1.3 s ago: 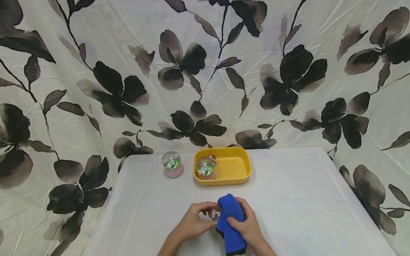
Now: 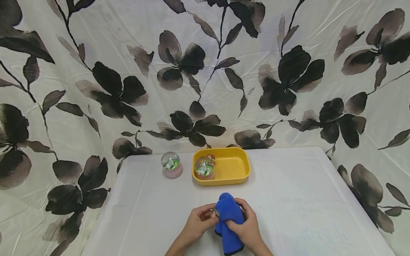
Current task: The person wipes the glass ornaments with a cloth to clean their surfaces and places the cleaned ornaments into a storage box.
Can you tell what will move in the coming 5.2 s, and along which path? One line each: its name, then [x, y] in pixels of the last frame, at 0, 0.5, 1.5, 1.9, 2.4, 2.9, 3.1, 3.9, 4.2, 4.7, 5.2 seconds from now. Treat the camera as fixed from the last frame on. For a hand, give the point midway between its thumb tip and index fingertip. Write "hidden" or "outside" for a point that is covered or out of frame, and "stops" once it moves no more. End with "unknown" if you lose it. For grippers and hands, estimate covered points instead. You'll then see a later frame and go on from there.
blue cleaning cloth: [229, 222] [231, 223] [230, 224] [229, 223] [233, 224] [233, 223] [232, 224] [228, 222] [232, 224] [239, 222] [245, 223]
small snow globe with pink figurine: [215, 213] [216, 217] hidden hidden [217, 213] [215, 218] [215, 218] [215, 217] [216, 217] [218, 206] [218, 179]
left hand: [214, 210] [214, 216] [214, 210] [213, 212] [215, 210] [216, 216] [216, 215] [213, 216] [214, 215] [212, 206] [215, 179]
right hand: [221, 207] [222, 206] [222, 206] [220, 209] [224, 206] [224, 206] [223, 207] [220, 214] [222, 208] [233, 204] [239, 205]

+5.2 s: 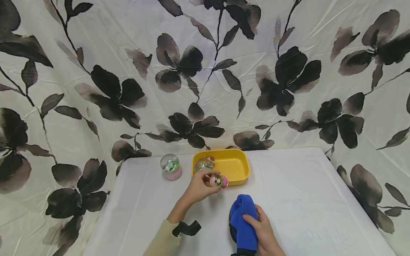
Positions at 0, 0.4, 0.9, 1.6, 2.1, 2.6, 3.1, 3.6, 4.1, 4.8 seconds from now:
blue cleaning cloth: [244, 224] [248, 225] [249, 225] [250, 225] [250, 224] [254, 224] [252, 226] [252, 223] [253, 222] [247, 223]
small snow globe with pink figurine: [217, 181] [221, 170] [227, 163] [237, 166] [239, 170] [239, 172] stops
left hand: [215, 180] [218, 168] [225, 161] [233, 164] [236, 169] [236, 171] [235, 168] [221, 158] [173, 147] [160, 168]
right hand: [238, 206] [242, 207] [243, 209] [245, 209] [245, 209] [251, 208] [249, 212] [249, 210] [250, 210] [244, 209]

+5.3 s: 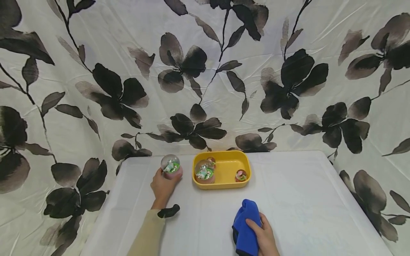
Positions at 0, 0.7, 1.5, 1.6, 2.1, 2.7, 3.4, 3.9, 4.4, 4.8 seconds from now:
blue cleaning cloth: [247, 228] [251, 224] [256, 216] [255, 215] [253, 213] [243, 212] [237, 217] [239, 215] [235, 219] [231, 220]
large snow globe with pink base: [171, 166] [170, 166] [166, 169] [169, 172] [184, 192] [206, 205] [218, 214] [219, 212] [218, 214] [218, 216]
left hand: [167, 170] [165, 170] [159, 172] [161, 175] [175, 192] [195, 201] [210, 209] [210, 204] [210, 206] [214, 211]
right hand: [243, 211] [248, 206] [253, 198] [253, 197] [251, 194] [239, 193] [229, 198] [235, 193] [226, 201] [220, 202]

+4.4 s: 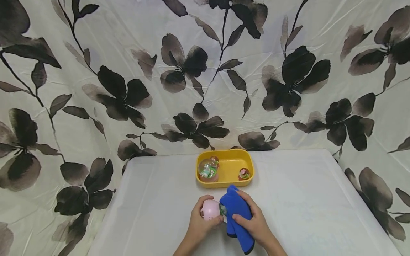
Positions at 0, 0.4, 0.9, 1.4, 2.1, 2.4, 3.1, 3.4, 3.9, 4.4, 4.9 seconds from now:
blue cleaning cloth: [237, 216] [234, 218] [241, 221] [246, 223] [234, 216] [229, 215] [237, 216] [241, 208] [237, 211] [235, 218] [240, 221]
large snow globe with pink base: [219, 210] [219, 212] [221, 216] [223, 220] [218, 213] [213, 214] [217, 214] [220, 209] [221, 212] [214, 214] [217, 222]
left hand: [213, 204] [217, 208] [217, 210] [213, 210] [210, 210] [211, 211] [209, 209] [212, 203] [217, 207] [211, 211] [209, 213]
right hand: [228, 199] [222, 200] [229, 200] [235, 210] [224, 198] [217, 205] [226, 195] [232, 189] [227, 193] [226, 204] [227, 200]

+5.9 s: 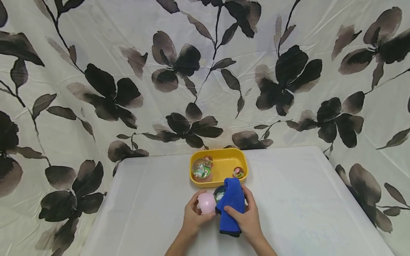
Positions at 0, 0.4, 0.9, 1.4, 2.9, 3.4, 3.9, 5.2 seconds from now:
blue cleaning cloth: [232, 205] [231, 208] [223, 217] [222, 221] [232, 207] [227, 214] [222, 223] [233, 210]
large snow globe with pink base: [213, 200] [213, 204] [205, 209] [200, 215] [214, 206] [209, 213] [202, 223] [211, 210]
left hand: [205, 200] [207, 203] [201, 207] [195, 209] [207, 206] [206, 211] [198, 219] [202, 206]
right hand: [226, 193] [223, 196] [213, 205] [210, 208] [227, 193] [219, 200] [210, 209] [227, 191]

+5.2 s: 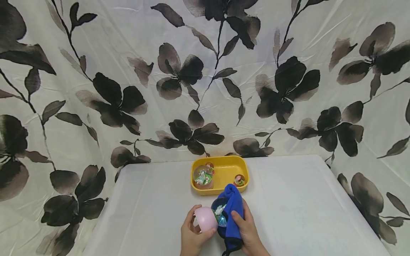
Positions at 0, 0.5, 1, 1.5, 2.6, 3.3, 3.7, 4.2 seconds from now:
blue cleaning cloth: [234, 216] [230, 218] [226, 228] [234, 227] [230, 223] [231, 225] [232, 226] [242, 221]
large snow globe with pink base: [212, 216] [212, 216] [206, 227] [213, 226] [210, 215] [211, 220] [208, 222] [202, 216]
left hand: [203, 212] [207, 214] [202, 224] [201, 219] [202, 208] [210, 216] [208, 216] [198, 213]
right hand: [228, 197] [223, 201] [214, 212] [226, 206] [226, 206] unknown

